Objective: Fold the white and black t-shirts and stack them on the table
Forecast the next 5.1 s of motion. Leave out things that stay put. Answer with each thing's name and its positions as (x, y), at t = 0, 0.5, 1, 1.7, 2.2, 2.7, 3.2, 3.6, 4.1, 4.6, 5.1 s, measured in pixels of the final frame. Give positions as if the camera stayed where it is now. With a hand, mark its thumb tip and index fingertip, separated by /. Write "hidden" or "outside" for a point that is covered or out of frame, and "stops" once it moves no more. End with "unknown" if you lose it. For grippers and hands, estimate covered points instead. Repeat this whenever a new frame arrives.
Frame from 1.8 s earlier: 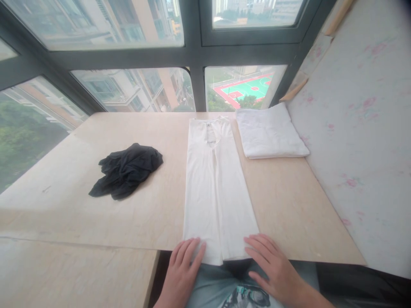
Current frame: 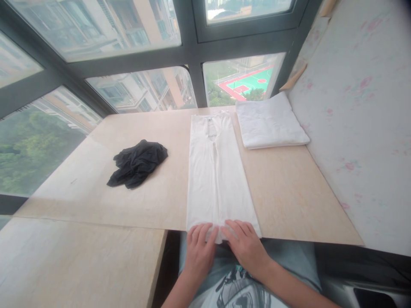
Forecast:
white t-shirt: (218, 174) (217, 170) (217, 171) (223, 194) (222, 170) (218, 156) (216, 154) (216, 156) (219, 167) (260, 181) (282, 70)
left hand: (211, 239)/(218, 229) (212, 238)/(216, 227) (196, 235)/(203, 228) (196, 274)/(206, 280) (188, 162)/(187, 159) (188, 137)/(185, 135) (194, 175)/(188, 167) (200, 175)/(198, 179) (193, 181)/(196, 180) (191, 164)/(194, 163) (247, 40)/(245, 53)
right hand: (231, 238)/(222, 229) (222, 235)/(216, 231) (231, 230)/(219, 225) (279, 260)/(276, 274) (249, 148)/(244, 149) (230, 133)/(226, 124) (244, 165)/(244, 157) (239, 166)/(240, 171) (252, 168)/(248, 171) (370, 140)/(361, 160) (403, 4)/(359, 27)

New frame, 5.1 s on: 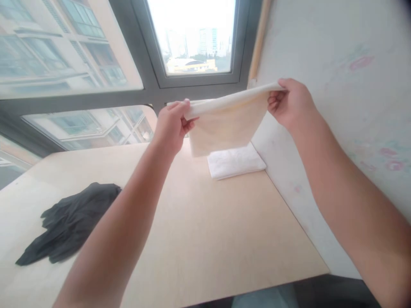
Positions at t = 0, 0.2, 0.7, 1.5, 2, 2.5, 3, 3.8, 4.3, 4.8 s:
white t-shirt: (228, 118) (237, 114) (232, 153) stops
black sleeveless t-shirt: (67, 222) (67, 222) (67, 222) (67, 222) (67, 222) (67, 222) (67, 222) (79, 218) (136, 216) (203, 223)
left hand: (189, 101)/(188, 110) (205, 113)/(204, 119) (216, 169)/(214, 176) (207, 170)/(206, 177) (204, 168)/(204, 173) (207, 173)/(207, 178) (208, 207)/(211, 210) (100, 223)/(82, 220) (144, 239)/(142, 225) (188, 264)/(199, 238)
right hand: (289, 84)/(269, 95) (273, 100)/(269, 106) (260, 166)/(260, 168) (235, 152)/(234, 152) (233, 139)/(235, 134) (227, 196)/(226, 202) (213, 209)/(212, 215) (216, 219)/(212, 225) (217, 218)/(211, 221) (234, 212)/(232, 203)

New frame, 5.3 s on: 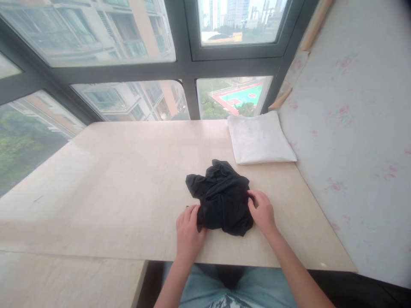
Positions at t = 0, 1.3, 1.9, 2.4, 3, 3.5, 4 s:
black sleeveless t-shirt: (222, 198) (223, 208) (218, 218) (222, 213) (222, 215) (202, 217) hidden
left hand: (201, 223)/(201, 207) (180, 198)/(185, 200) (207, 200)/(207, 187) (209, 218)/(210, 217) (181, 210)/(188, 209) (155, 173)/(157, 174) (218, 191)/(212, 167)
right hand: (252, 199)/(247, 193) (253, 198)/(248, 193) (218, 199)/(206, 181) (237, 188)/(231, 183) (264, 183)/(260, 184) (280, 164)/(282, 166) (322, 69)/(334, 73)

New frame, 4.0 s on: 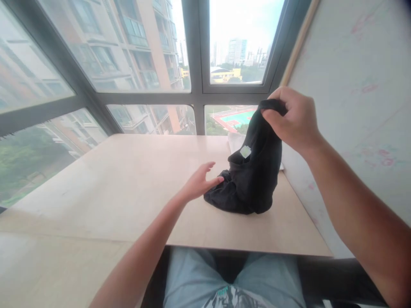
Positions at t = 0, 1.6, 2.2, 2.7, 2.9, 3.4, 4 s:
black sleeveless t-shirt: (252, 167) (208, 131) (211, 193) (211, 193) (211, 191) (212, 190) (209, 183)
left hand: (222, 177)/(217, 163) (106, 17)/(102, 26) (185, 169)/(184, 170) (193, 257)/(190, 234) (192, 233)/(188, 215) (181, 227)/(181, 214) (239, 238)/(239, 219)
right hand: (265, 109)/(270, 111) (326, 6)/(304, 52) (238, 155)/(235, 154) (269, 253)/(259, 239) (267, 247)/(255, 238) (259, 224)/(252, 221) (246, 212)/(240, 212)

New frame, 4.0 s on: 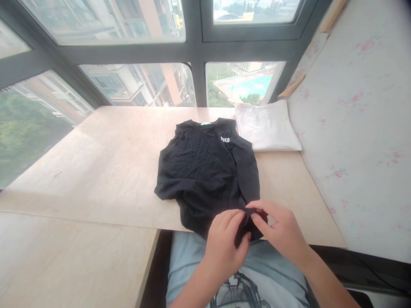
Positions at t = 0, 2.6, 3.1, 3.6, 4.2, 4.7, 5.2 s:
black sleeveless t-shirt: (209, 180) (220, 201) (210, 168) (202, 144) (199, 174) stops
right hand: (256, 211)/(248, 208) (338, 155)/(326, 148) unknown

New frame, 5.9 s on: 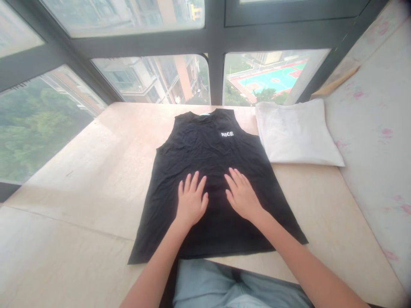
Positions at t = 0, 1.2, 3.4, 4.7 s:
black sleeveless t-shirt: (211, 182) (211, 182) (211, 189) (194, 191)
left hand: (204, 193)/(204, 177) (179, 169)/(173, 159) unknown
right hand: (229, 190)/(226, 175) (232, 170)/(235, 160) (232, 112)/(234, 107) (212, 138)/(209, 139)

